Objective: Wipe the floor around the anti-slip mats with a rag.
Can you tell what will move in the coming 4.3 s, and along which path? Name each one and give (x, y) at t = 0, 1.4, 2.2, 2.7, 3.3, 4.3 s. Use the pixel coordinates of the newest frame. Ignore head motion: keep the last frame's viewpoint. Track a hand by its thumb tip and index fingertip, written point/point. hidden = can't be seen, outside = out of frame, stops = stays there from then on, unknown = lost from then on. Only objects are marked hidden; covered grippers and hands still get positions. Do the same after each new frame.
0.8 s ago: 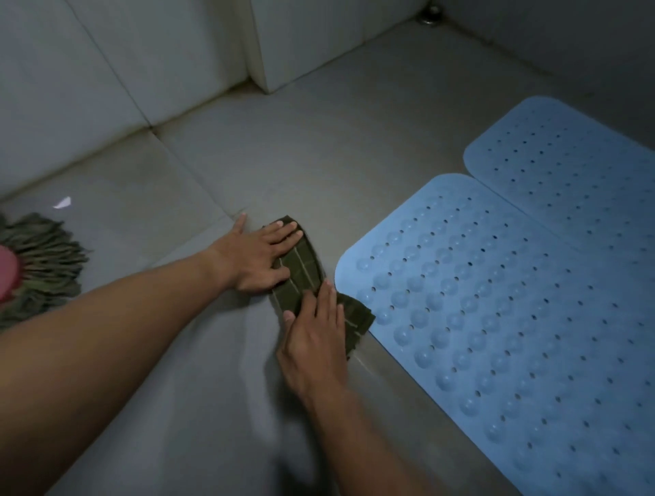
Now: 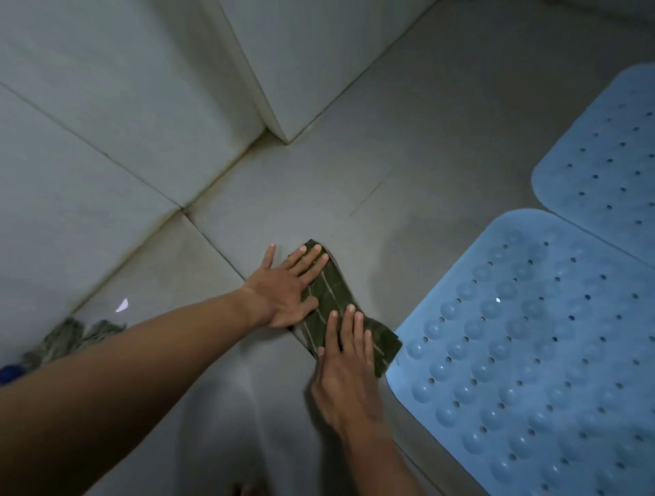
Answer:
green plaid rag: (336, 302) (448, 158) (494, 108) (541, 66) (561, 37) hidden
left hand: (321, 294)/(325, 252) (438, 155)/(442, 123) (488, 100)/(494, 70) (535, 43)/(527, 38) outside unknown
right hand: (327, 344)/(338, 305) (458, 173)/(469, 146) (500, 124)/(516, 94) (551, 68)/(575, 53) (612, 40)/(611, 39) unknown

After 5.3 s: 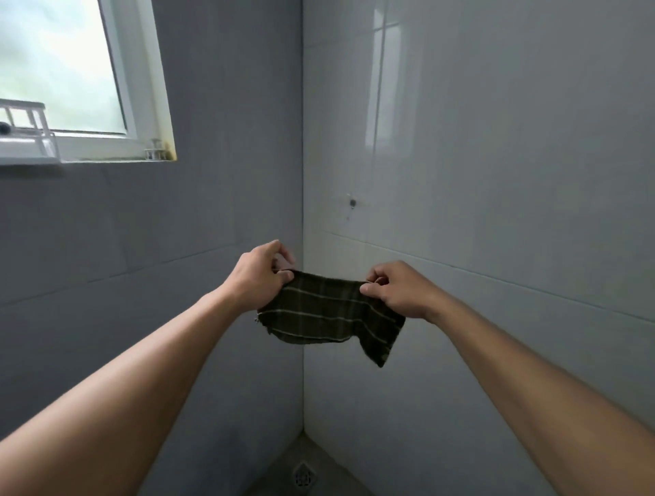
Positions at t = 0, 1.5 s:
green plaid rag: (327, 312) (350, 222)
left hand: (289, 272)/(294, 266) (329, 226)/(340, 208)
right hand: (360, 286)/(365, 294) (361, 225)/(361, 220)

